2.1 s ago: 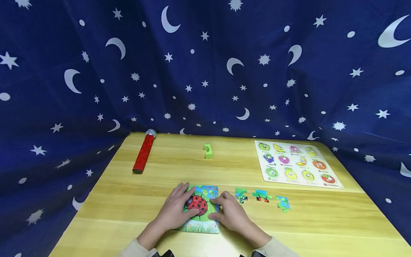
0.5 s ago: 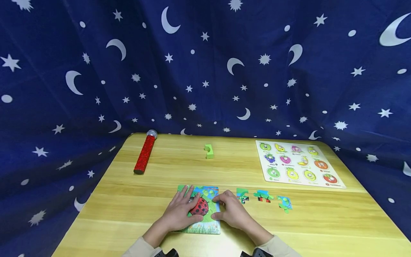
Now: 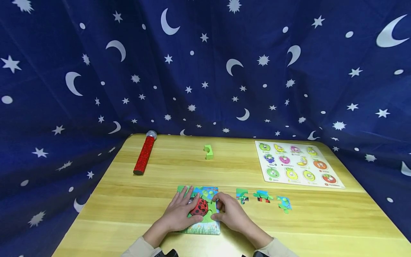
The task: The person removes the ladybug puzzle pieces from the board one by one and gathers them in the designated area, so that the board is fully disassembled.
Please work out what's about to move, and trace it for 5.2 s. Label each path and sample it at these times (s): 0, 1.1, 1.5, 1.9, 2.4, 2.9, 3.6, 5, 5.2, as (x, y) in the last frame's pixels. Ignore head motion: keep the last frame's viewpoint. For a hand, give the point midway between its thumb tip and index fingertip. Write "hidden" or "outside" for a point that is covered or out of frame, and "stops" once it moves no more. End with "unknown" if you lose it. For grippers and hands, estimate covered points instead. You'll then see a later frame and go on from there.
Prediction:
red and light green ladybug rear puzzle piece: (211, 207) (227, 205) (283, 213) (291, 221) stops
right hand: (216, 213) (235, 209) (294, 218) (305, 225) (302, 224) (301, 223) (302, 226) (204, 210) (204, 210)

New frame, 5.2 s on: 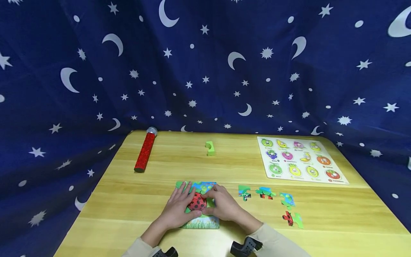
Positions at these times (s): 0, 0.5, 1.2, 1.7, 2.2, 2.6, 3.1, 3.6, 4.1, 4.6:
red black-spotted ladybug body puzzle piece: (197, 202) (198, 202) (197, 202) (197, 201) (197, 201) (197, 201) (198, 201) (212, 202) (246, 207) (276, 207)
right hand: (206, 208) (206, 209) (205, 209) (205, 207) (204, 207) (203, 207) (204, 207) (219, 208) (254, 212) (286, 213)

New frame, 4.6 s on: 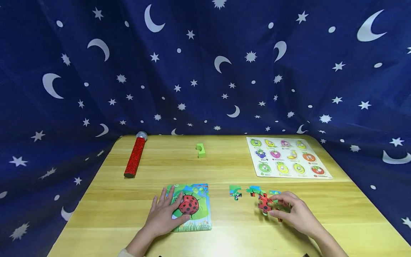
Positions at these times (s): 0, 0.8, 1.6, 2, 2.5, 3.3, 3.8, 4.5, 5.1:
red black-spotted ladybug body puzzle piece: (265, 204) (260, 211) stops
right hand: (275, 209) (269, 216) (270, 213) (253, 208) (196, 211) (187, 210) stops

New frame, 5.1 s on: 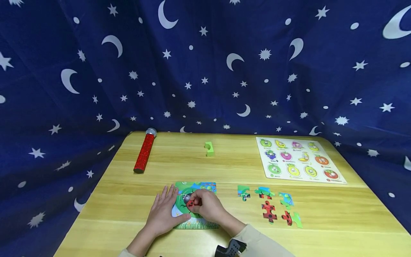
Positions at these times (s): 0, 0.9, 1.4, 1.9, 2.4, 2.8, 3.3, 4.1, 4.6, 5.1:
green ladybug head puzzle piece: (184, 200) (184, 200) (220, 195) (261, 196) (248, 213) stops
right hand: (193, 209) (193, 207) (231, 203) (271, 206) (259, 219) (258, 217) (255, 217) (252, 217) (218, 217) (211, 217)

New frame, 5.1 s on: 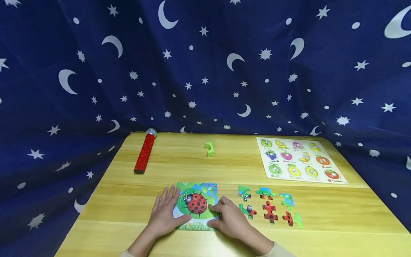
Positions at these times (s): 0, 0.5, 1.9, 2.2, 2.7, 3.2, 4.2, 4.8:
light green grass corner puzzle piece: (209, 221) (210, 220) (209, 219) (215, 221) (296, 236) (304, 246) stops
right hand: (211, 218) (211, 220) (211, 222) (220, 225) (301, 239) (309, 248) (317, 255) (314, 250)

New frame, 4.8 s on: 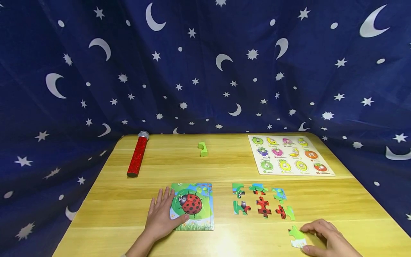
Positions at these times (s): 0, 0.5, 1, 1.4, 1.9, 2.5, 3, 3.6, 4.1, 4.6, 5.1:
right hand: (306, 240) (225, 219) (204, 221) (200, 225) (201, 225) (202, 225) (202, 224) (200, 224) (199, 227) (199, 227) (204, 226)

